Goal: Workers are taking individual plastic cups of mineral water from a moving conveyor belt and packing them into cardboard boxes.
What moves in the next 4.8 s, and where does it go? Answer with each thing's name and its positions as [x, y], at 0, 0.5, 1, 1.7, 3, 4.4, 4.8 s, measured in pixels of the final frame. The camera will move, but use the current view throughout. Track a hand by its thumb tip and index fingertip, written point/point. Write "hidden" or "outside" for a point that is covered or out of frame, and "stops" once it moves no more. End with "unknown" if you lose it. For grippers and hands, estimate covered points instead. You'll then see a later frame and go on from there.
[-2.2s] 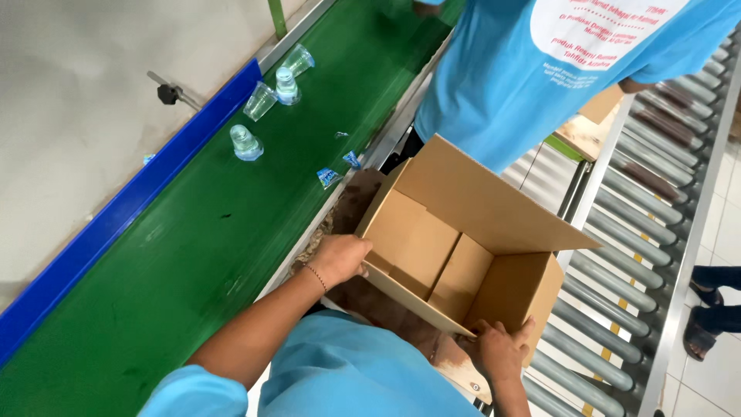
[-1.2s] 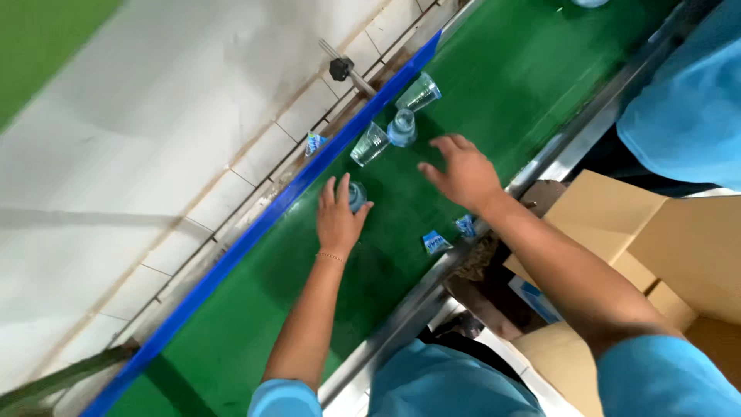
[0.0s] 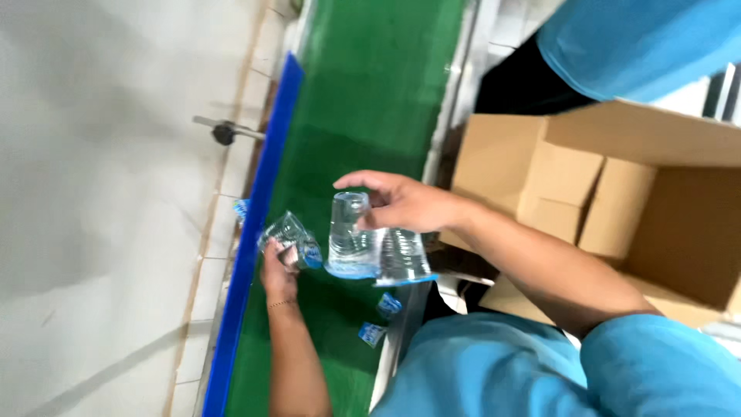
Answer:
pair of clear water cups: [289, 243] [633, 205] [511, 169] [504, 171] [532, 170] [526, 174] [526, 174]
pair of clear water cups: [376, 243] [614, 241] [542, 230] [534, 226] [541, 221] [544, 232] [544, 232]
clear water cup: hidden hidden [365, 44] [365, 44] [365, 44] [297, 236] [316, 203]
left hand: [274, 236]/[280, 244] [599, 223]/[627, 180] [527, 183]/[532, 176] [531, 182]/[536, 171] [574, 201]/[578, 157] [289, 236]/[281, 233] [308, 203]/[299, 200]
right hand: [362, 224]/[340, 188] [632, 241]/[636, 208] [544, 238]/[554, 213] [538, 249]/[546, 204] [554, 244]/[555, 200] [536, 256]/[539, 234] [533, 253]/[539, 231]

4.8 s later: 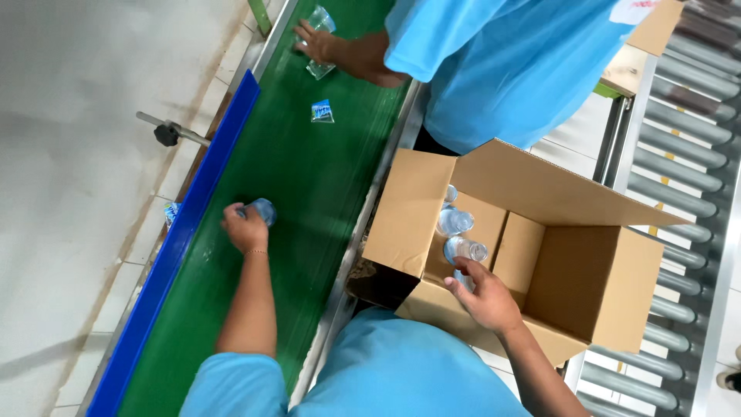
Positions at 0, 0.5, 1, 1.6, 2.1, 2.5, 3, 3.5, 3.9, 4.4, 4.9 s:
pair of clear water cups: [464, 262] [464, 262] [464, 262] [464, 262] [464, 262] [469, 271] [483, 274] [481, 267] stops
clear water cup: [258, 212] [288, 193] [427, 248] [437, 247] [447, 245] stops
clear water cup: hidden hidden hidden hidden hidden hidden [300, 109] [300, 109] [300, 109] [266, 150] [444, 228]
left hand: [248, 210]/[240, 206] [283, 193]/[264, 186] [436, 240]/[438, 242] [456, 221]/[469, 213] [473, 268]/[503, 261] [468, 279]/[485, 270] [485, 282]/[508, 257] [471, 317]/[447, 239] [383, 222]/[358, 200] [279, 159]/[244, 137] [419, 238]/[422, 202]
right hand: [446, 280]/[454, 262] [482, 279]/[483, 265] [566, 291]/[582, 282] [565, 290]/[576, 282] [565, 291]/[573, 281] [562, 292]/[571, 281] [559, 291]/[566, 280] [554, 287]/[562, 277] [571, 285]/[578, 277] [598, 292]/[603, 282] [589, 290]/[592, 283]

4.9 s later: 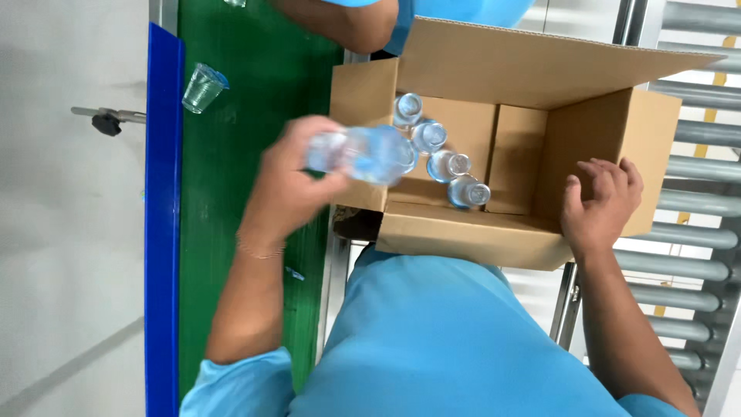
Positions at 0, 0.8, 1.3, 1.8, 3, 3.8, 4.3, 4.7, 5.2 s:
clear water cup: [361, 154] [431, 182] hidden hidden hidden [409, 182] [409, 182] hidden hidden
bunch of clear water cups: [205, 88] [205, 88] [205, 88] [175, 233] [191, 224] [482, 130] [486, 127] [404, 123] hidden
bunch of clear water cups: hidden [232, 26] [232, 26] [223, 80] [222, 143] [528, 170] [514, 158] [463, 141] hidden
bunch of clear water cups: hidden hidden hidden outside outside outside outside outside [286, 257]
bunch of clear water cups: hidden hidden hidden [305, 130] [305, 130] [305, 130] [305, 130] [305, 130] [277, 241]
left hand: [339, 171]/[331, 129] [452, 190]/[454, 160] [194, 225]/[198, 232] [208, 231]/[210, 229] [225, 227]/[221, 209] [448, 159]/[477, 136] [463, 142]/[488, 130] [309, 186]/[309, 183] [296, 280]/[285, 278]
right hand: [578, 178]/[582, 169] [558, 185]/[567, 170] [410, 148]/[408, 110] [200, 101]/[235, 81] [209, 142]/[204, 124] [514, 169]/[531, 148] [494, 183]/[502, 152] [402, 143]/[406, 116] [300, 235]/[323, 228]

